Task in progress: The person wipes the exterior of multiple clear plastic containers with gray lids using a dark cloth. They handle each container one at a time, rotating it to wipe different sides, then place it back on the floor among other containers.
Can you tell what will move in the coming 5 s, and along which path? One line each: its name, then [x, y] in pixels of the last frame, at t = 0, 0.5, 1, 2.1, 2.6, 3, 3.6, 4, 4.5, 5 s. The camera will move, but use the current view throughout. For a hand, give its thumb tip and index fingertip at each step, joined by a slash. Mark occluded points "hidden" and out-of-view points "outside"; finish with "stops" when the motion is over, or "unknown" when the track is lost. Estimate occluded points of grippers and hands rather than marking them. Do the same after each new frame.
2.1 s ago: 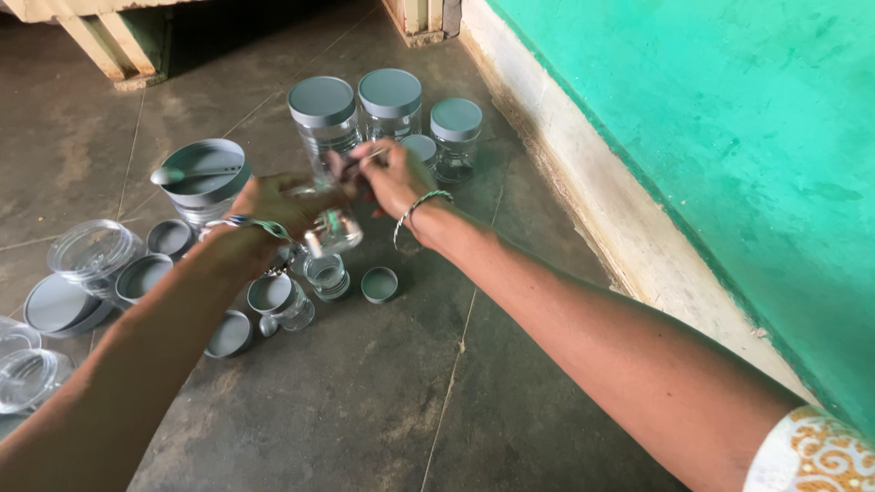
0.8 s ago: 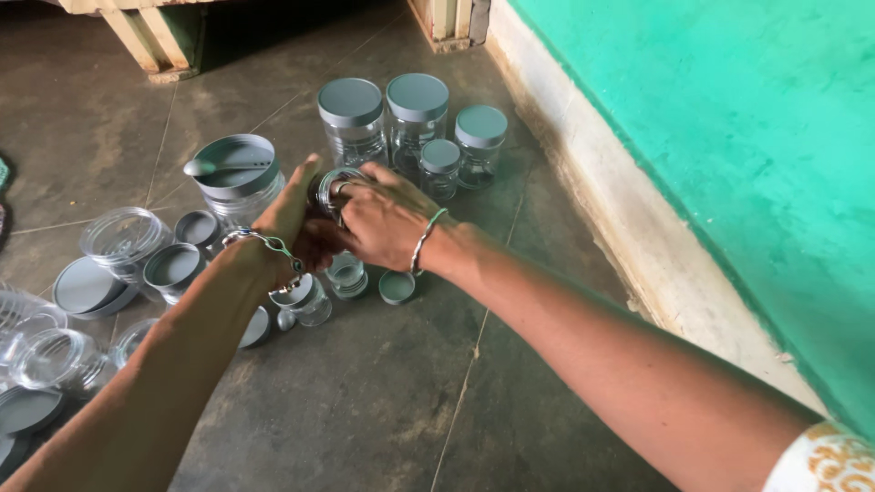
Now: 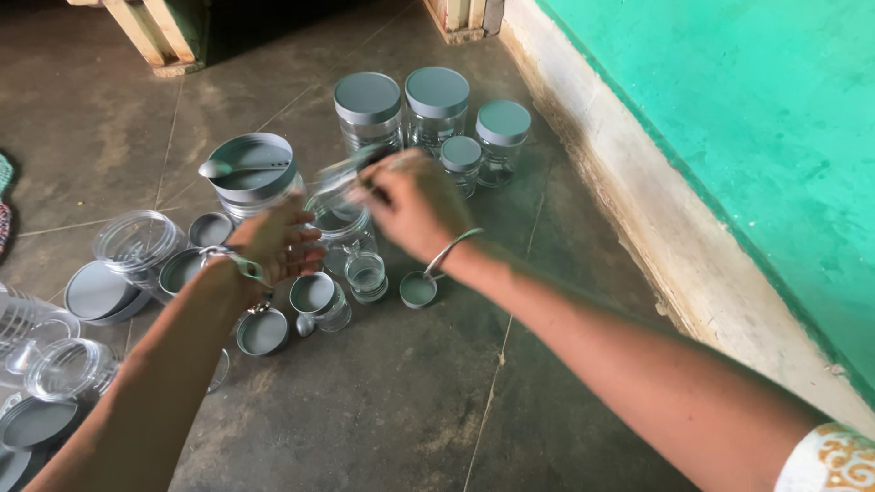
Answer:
dark cloth: [377, 164] [430, 225] [424, 221] [449, 156] [454, 124] hidden hidden hidden [138, 313] [171, 389]
small clear jar: [342, 183] [438, 228] [436, 244] stops
large clear jar: [435, 128] [435, 128] [435, 128] [429, 135] [445, 54] [298, 133] [168, 456] [138, 453] [161, 465] [137, 466]
large gray lid: [436, 90] [436, 90] [436, 90] [439, 85] [434, 11] [286, 81] [157, 290] [69, 432] [109, 420] [70, 430]
left hand: [297, 191]/[313, 218] [408, 234]/[392, 220] [412, 213]/[402, 198] [442, 137]/[417, 64] [454, 67]/outside [333, 147]/[230, 56] [189, 438]/[52, 371] [177, 428]/[30, 397] [196, 443]/[47, 402] [181, 462]/[108, 395]
right hand: [352, 198]/[361, 183] [438, 230]/[441, 232] [416, 222]/[431, 231] [480, 89]/[466, 104] [495, 18]/[487, 39] [344, 18]/[325, 51] [68, 359]/[44, 360] [89, 414]/[52, 404] [100, 325]/[128, 311] [20, 490]/outside

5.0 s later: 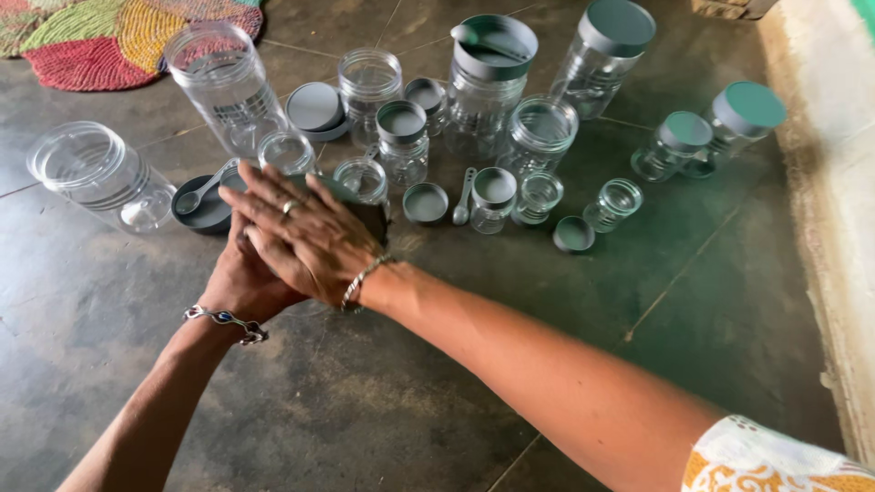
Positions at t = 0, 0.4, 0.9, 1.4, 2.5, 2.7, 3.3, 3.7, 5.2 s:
dark cloth: [358, 219] [303, 197] [345, 217] [385, 236] [403, 222] [351, 191] hidden hidden [377, 290]
large clear jar: [308, 267] [303, 273] [304, 273] [310, 272] [313, 266] [308, 269] [315, 256] [260, 238] [246, 247]
large gray lid: [287, 212] [284, 211] [287, 216] [297, 206] [310, 220] [303, 238] [323, 213] [335, 234] [370, 284]
gray plastic spoon: hidden hidden hidden hidden hidden hidden hidden [172, 246] [325, 264]
left hand: [331, 282]/[307, 202] [325, 269]/[256, 182] [328, 278]/[259, 179] [334, 278]/[288, 190] [334, 294]/[314, 194] [314, 285]/[329, 233] [345, 289]/[302, 182] [305, 302]/[279, 190] [296, 254]/[272, 267]
right hand: [251, 236]/[228, 184] [301, 197]/[321, 154] [269, 194]/[264, 151] [249, 215]/[306, 158] [281, 255]/[289, 182] [292, 282]/[265, 237] [285, 246]/[332, 166] [325, 277]/[321, 171] [366, 268]/[388, 233]

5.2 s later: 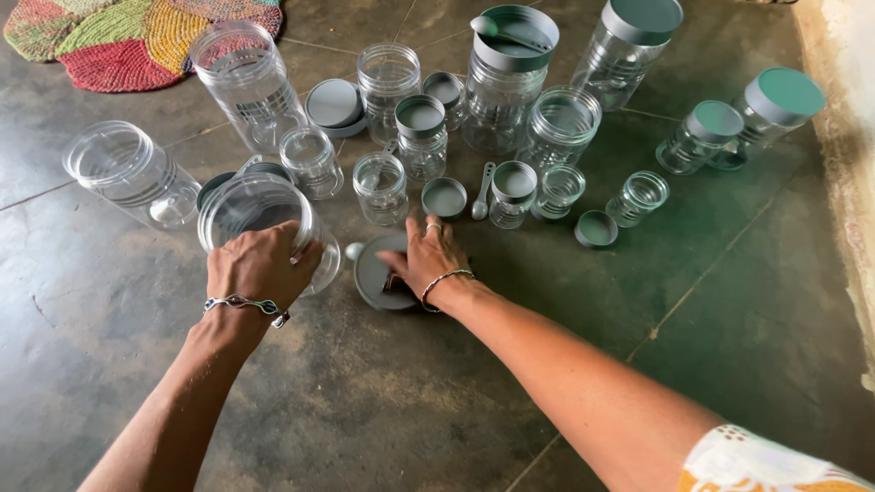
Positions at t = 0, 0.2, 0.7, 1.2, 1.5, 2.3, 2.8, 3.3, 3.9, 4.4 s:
dark cloth: [398, 280] [413, 281] [423, 179] [406, 154] [392, 134] [391, 108] [355, 124] [354, 117] [353, 110] [338, 150]
large clear jar: [269, 235] [256, 235] [290, 212] [340, 210] [367, 195] [377, 166] [392, 173] [359, 175] [375, 180] [347, 175]
left hand: [318, 243]/[295, 255] [300, 234]/[273, 254] [222, 175]/[248, 191] [243, 134]/[302, 187] [246, 115]/[306, 158] [198, 105]/[298, 142] [239, 100]/[304, 129] [240, 84]/[329, 127] [267, 88]/[343, 133] [229, 77]/[311, 126]
right hand: [386, 258]/[408, 222] [398, 241]/[404, 216] [409, 171]/[402, 164] [312, 276]/[308, 149] [330, 261]/[301, 142] [309, 194]/[269, 162] [279, 178]/[268, 108] [334, 81]/[340, 92] [341, 90]/[348, 128] [328, 167]/[329, 94]

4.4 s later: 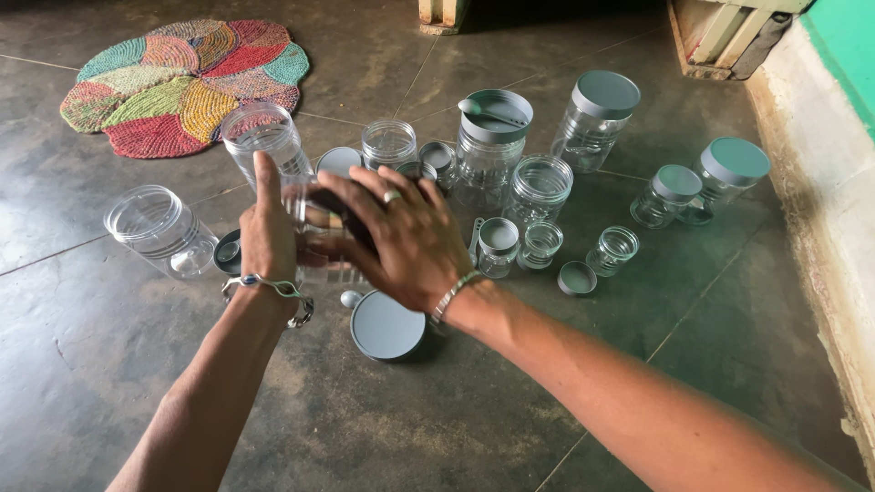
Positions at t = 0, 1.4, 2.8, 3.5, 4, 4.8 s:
dark cloth: [342, 216] [379, 186] [324, 331] [318, 244] [419, 298] [382, 270]
large clear jar: [349, 235] [279, 310] [311, 278] [286, 272] [282, 279] [282, 279]
large gray lid: [388, 325] [388, 325] [388, 325] [388, 325] [389, 335] [379, 265]
left hand: [255, 160]/[319, 195] [322, 302]/[298, 279] [307, 347]/[297, 236] [303, 307]/[220, 249] [361, 349]/[345, 360] [317, 250]/[348, 256]
right hand: [333, 230]/[336, 172] [376, 178]/[380, 171] [344, 342]/[327, 326] [336, 262]/[335, 238] [430, 302]/[419, 284] [360, 286]/[355, 272]

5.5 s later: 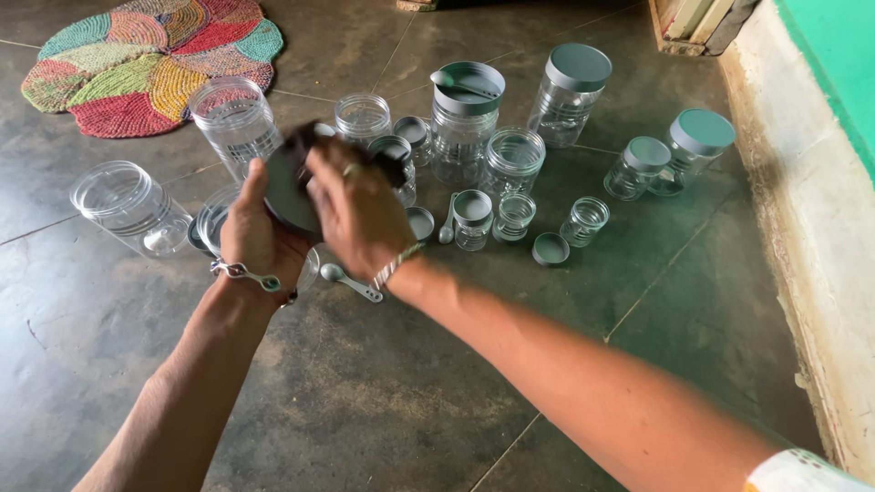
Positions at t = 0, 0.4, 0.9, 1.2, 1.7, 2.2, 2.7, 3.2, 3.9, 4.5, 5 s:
dark cloth: [342, 153] [344, 132] [368, 135] [382, 137] [357, 120] [335, 149] [311, 190] [296, 215] [322, 197] [289, 217] [329, 206]
large gray lid: [301, 189] [340, 192] [345, 185] [366, 190] [333, 151] [322, 198] [319, 200] [302, 203] [312, 214] [290, 199] [287, 201]
left hand: [257, 166]/[301, 163] [340, 174]/[350, 181] [367, 184]/[355, 160] [368, 183]/[348, 178] [300, 139]/[326, 129] [260, 145]/[343, 149] [257, 158]/[330, 152] [243, 162]/[321, 165] [252, 169]/[325, 171] [233, 148]/[293, 149] [218, 158]/[296, 154]
right hand: [313, 178]/[309, 152] [360, 107]/[346, 118] [334, 118]/[347, 129] [391, 104]/[383, 130] [373, 93]/[368, 120] [348, 130]/[333, 134] [328, 193]/[330, 182] [292, 234]/[295, 226] [338, 189]/[308, 184] [306, 236]/[302, 214] [345, 225]/[327, 219]

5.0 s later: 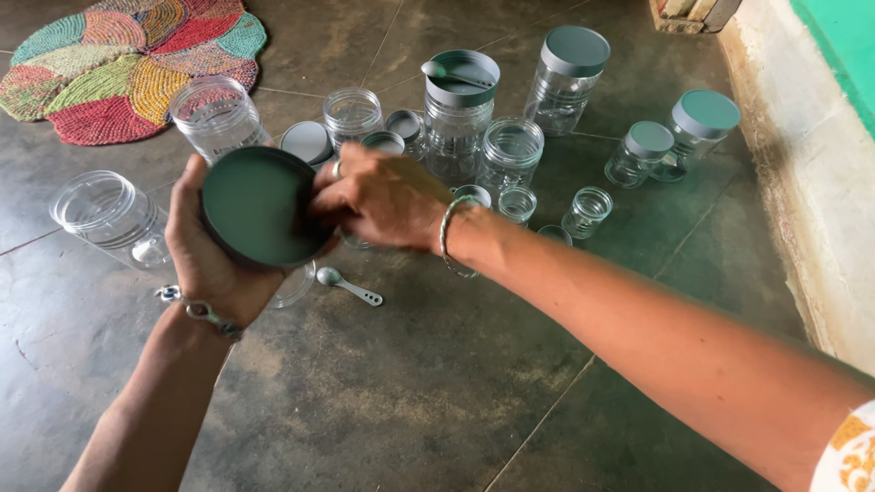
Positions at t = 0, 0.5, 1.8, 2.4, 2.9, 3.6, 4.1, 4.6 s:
dark cloth: [314, 208] [266, 226] [253, 213] [384, 209] [410, 241] [526, 110] [569, 113] [599, 116]
large gray lid: [267, 206] [239, 184] [224, 223] [230, 235] [230, 235] [230, 235] hidden hidden
left hand: [190, 162]/[277, 155] [198, 118]/[220, 99] [204, 229]/[163, 207] [365, 233]/[350, 186] [405, 264]/[392, 224] [517, 108]/[500, 39] [584, 136]/[602, 79] [598, 114]/[601, 43]
right hand: [332, 227]/[314, 221] [270, 214]/[269, 212] [276, 219]/[277, 190] [407, 183]/[418, 197] [404, 234]/[415, 234] [514, 24]/[532, 36] [580, 128]/[586, 118] [602, 108]/[617, 102]

